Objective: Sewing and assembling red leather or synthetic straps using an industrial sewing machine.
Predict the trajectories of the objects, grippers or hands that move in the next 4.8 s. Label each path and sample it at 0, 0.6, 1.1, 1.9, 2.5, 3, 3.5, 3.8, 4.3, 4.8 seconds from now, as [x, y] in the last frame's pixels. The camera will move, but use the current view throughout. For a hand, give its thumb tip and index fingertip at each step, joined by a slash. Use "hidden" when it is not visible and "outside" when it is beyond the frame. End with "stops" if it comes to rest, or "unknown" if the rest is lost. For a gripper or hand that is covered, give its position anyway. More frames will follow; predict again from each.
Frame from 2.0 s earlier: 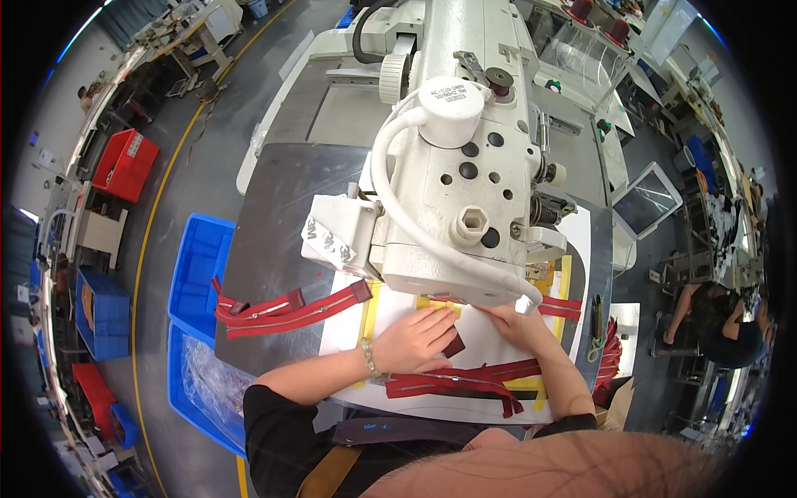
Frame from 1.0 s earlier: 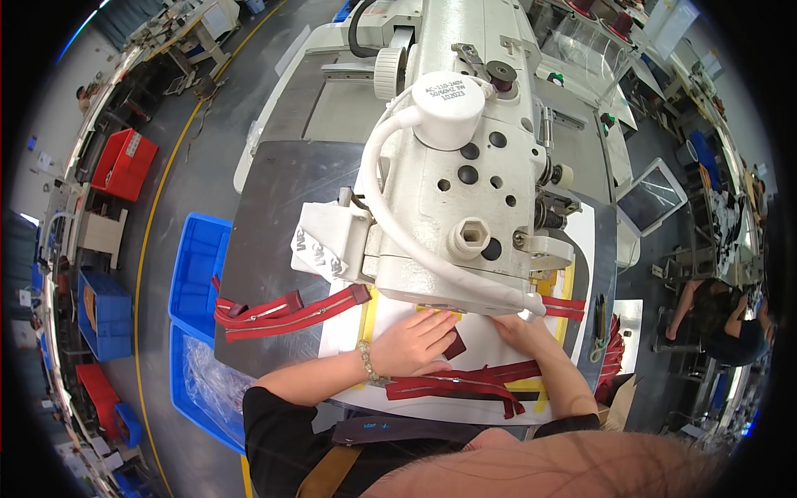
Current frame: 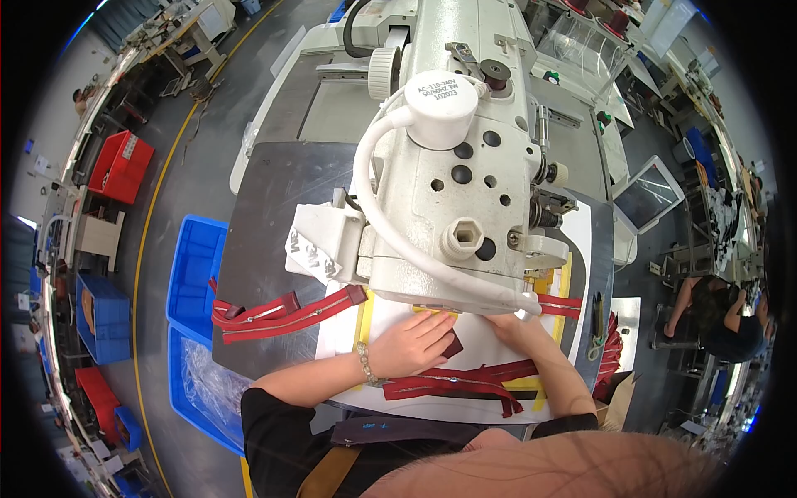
red zipper strip: [550, 304] [547, 304] [545, 304] [542, 304] [542, 304] [543, 304] [545, 306] [540, 304] stops
left hand: [441, 361]/[447, 335] [441, 360]/[449, 334] [442, 361]/[451, 331] [439, 361]/[450, 333] [439, 362]/[450, 332] [439, 361]/[452, 332] [438, 365]/[454, 331] [441, 364]/[452, 331] [445, 357]/[453, 326] [437, 338]/[437, 318]
right hand: [489, 315]/[473, 297] [486, 317]/[473, 300] [485, 318]/[472, 300] [485, 319]/[472, 299] [486, 319]/[472, 300] [488, 320]/[472, 298] [487, 320]/[472, 300] [486, 316]/[471, 298] [474, 317]/[465, 300] [459, 318]/[456, 299]

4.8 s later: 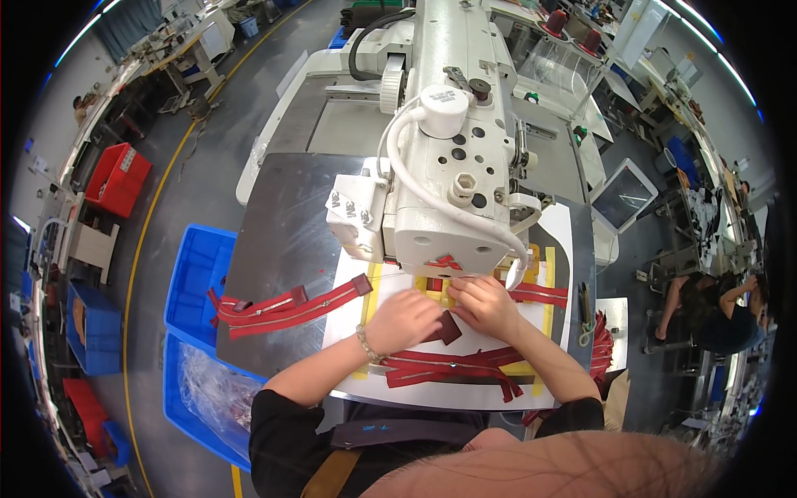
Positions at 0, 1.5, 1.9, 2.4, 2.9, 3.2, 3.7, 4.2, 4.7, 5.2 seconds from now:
red zipper strip: [523, 293] [515, 290] [515, 289] [514, 289] [515, 289] [514, 289] [514, 288] [513, 287] [513, 285] [517, 271]
red zipper strip: [304, 312] [304, 312] [304, 312] [304, 312] [304, 312] [304, 312] [304, 312] [304, 312] [297, 306] [259, 313]
left hand: [436, 330]/[436, 309] [423, 303]/[435, 285] [421, 302]/[428, 284] [420, 306]/[428, 285] [419, 302]/[424, 280] [419, 298]/[426, 278] [419, 297]/[427, 276] [417, 296]/[425, 276] [405, 291]/[413, 269] [412, 278]/[408, 260]
right hand: [455, 311]/[452, 292] [453, 310]/[448, 290] [444, 304]/[442, 284] [445, 304]/[441, 281] [445, 306]/[442, 281] [444, 307]/[441, 282] [447, 302]/[443, 280] [444, 301]/[441, 281] [437, 309]/[437, 289] [443, 298]/[446, 281]

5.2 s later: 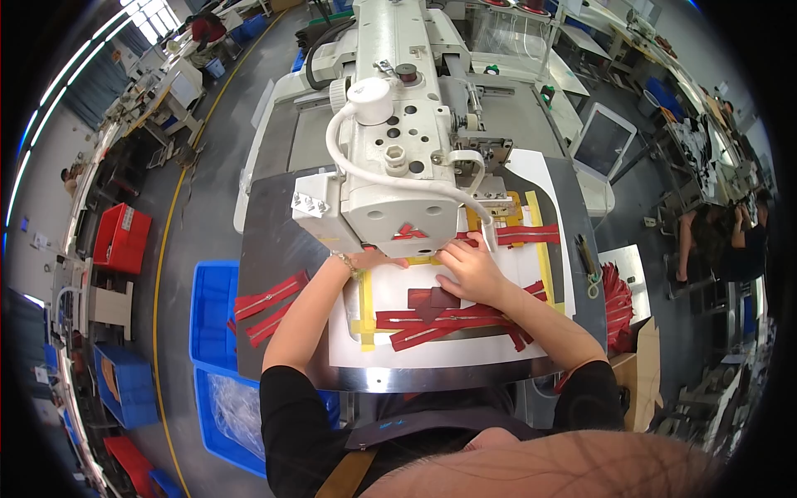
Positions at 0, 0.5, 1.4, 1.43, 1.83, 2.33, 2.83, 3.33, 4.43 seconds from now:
red zipper strip: [506, 235] [509, 236] [502, 256] [501, 256] [506, 252] [502, 252] [499, 251] [491, 257] [481, 283]
red zipper strip: [270, 326] [278, 320] [304, 315] [304, 316] [302, 311] [302, 312] [303, 312] [301, 312] [295, 331]
left hand: [408, 265]/[403, 250] [411, 264]/[405, 253] [420, 292]/[402, 259] [420, 293]/[402, 259] [422, 286]/[404, 254] [424, 287]/[404, 262] [423, 288]/[405, 262] [423, 287]/[408, 260] [415, 287]/[432, 262]
right hand: [439, 278]/[438, 260] [445, 273]/[442, 257] [449, 285]/[446, 275] [449, 284]/[446, 272] [445, 228]/[450, 199] [450, 257]/[461, 245] [447, 252]/[456, 255] [432, 257]/[438, 257] [438, 318]/[455, 315]

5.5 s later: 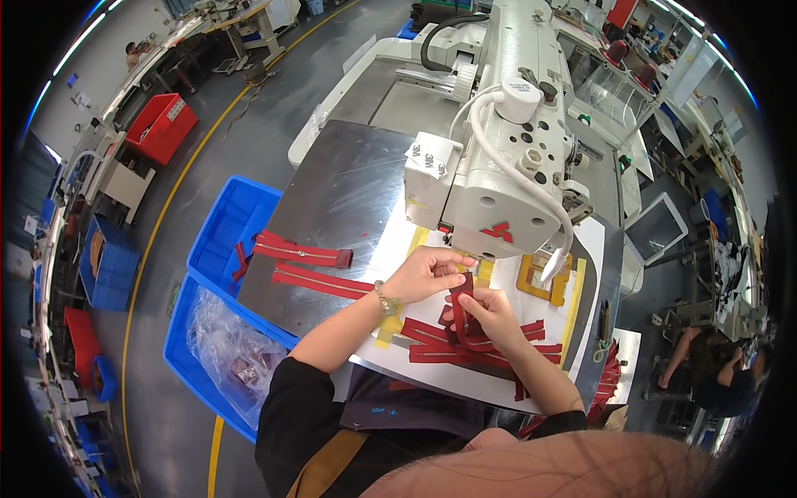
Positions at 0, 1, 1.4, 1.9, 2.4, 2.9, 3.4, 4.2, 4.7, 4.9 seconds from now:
red zipper strip: [461, 317] [412, 326] [388, 320] [376, 343] stops
dark red leather tab: [468, 320] [468, 320] [468, 320] [469, 321] [478, 311] [477, 307] stops
left hand: [462, 281]/[474, 264] [427, 260]/[432, 250] [410, 253]/[412, 234] [448, 285]/[454, 271] [468, 326]/[484, 311] [464, 319]/[476, 310] [472, 315]/[470, 307] stops
right hand: [460, 296]/[450, 305] [414, 413]/[390, 381] [447, 389]/[434, 369] [477, 337]/[488, 314] [479, 313]/[483, 307] [485, 301]/[484, 306] [482, 307]/[483, 307] [492, 300]/[495, 303] stops

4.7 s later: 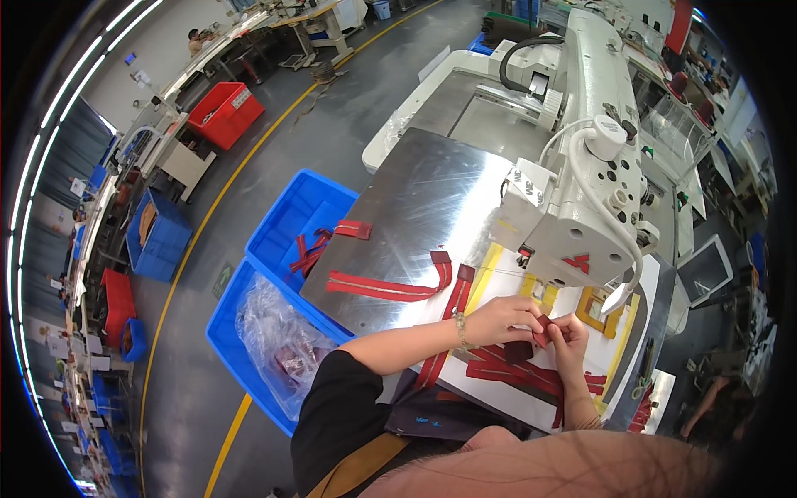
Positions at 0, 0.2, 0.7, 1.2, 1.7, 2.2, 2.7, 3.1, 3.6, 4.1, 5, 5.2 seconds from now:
dark red leather tab: [543, 329] [543, 325] [540, 320] [535, 318] [534, 317] [533, 317] [536, 318] [535, 318] [522, 334] [536, 290] stops
left hand: [531, 340]/[536, 331] [536, 338]/[535, 331] [535, 320]/[529, 320] [532, 322]/[523, 321] [528, 318]/[522, 317] [529, 319]/[519, 317] [533, 320]/[517, 322] [531, 322]/[520, 322] [513, 337]/[507, 333] [517, 310]/[528, 292] stops
right hand: [550, 324]/[551, 328] [545, 326]/[546, 330] [537, 330]/[542, 320] [533, 327]/[538, 321] [533, 326]/[536, 322] [532, 325]/[533, 325] [536, 324]/[537, 325] [537, 324]/[536, 325] [522, 341]/[527, 342] [535, 288]/[537, 299] [542, 303]/[545, 295] [541, 315]/[540, 303]

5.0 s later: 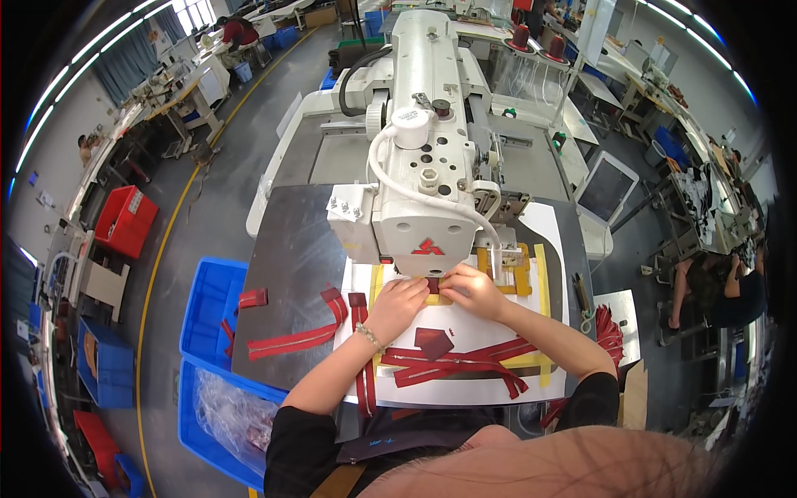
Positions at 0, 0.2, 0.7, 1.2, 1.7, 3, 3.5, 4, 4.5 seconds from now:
red zipper strip: [456, 364] [456, 364] [456, 364] [456, 364] [456, 364] [475, 312] [485, 287] [486, 285] [491, 286]
left hand: [422, 305]/[427, 291] [423, 306]/[426, 291] [422, 307]/[425, 290] [417, 308]/[421, 297] [414, 308]/[417, 305] [421, 319]/[421, 317] [453, 344]/[454, 313] [459, 344]/[457, 303] [459, 344]/[457, 304]
right hand: [444, 295]/[445, 286] [449, 305]/[442, 295] [448, 301]/[441, 293] [447, 299]/[443, 294] [479, 321]/[477, 316] [521, 317]/[512, 312] [524, 290]/[515, 284] [523, 289]/[514, 280] [534, 291]/[528, 268]

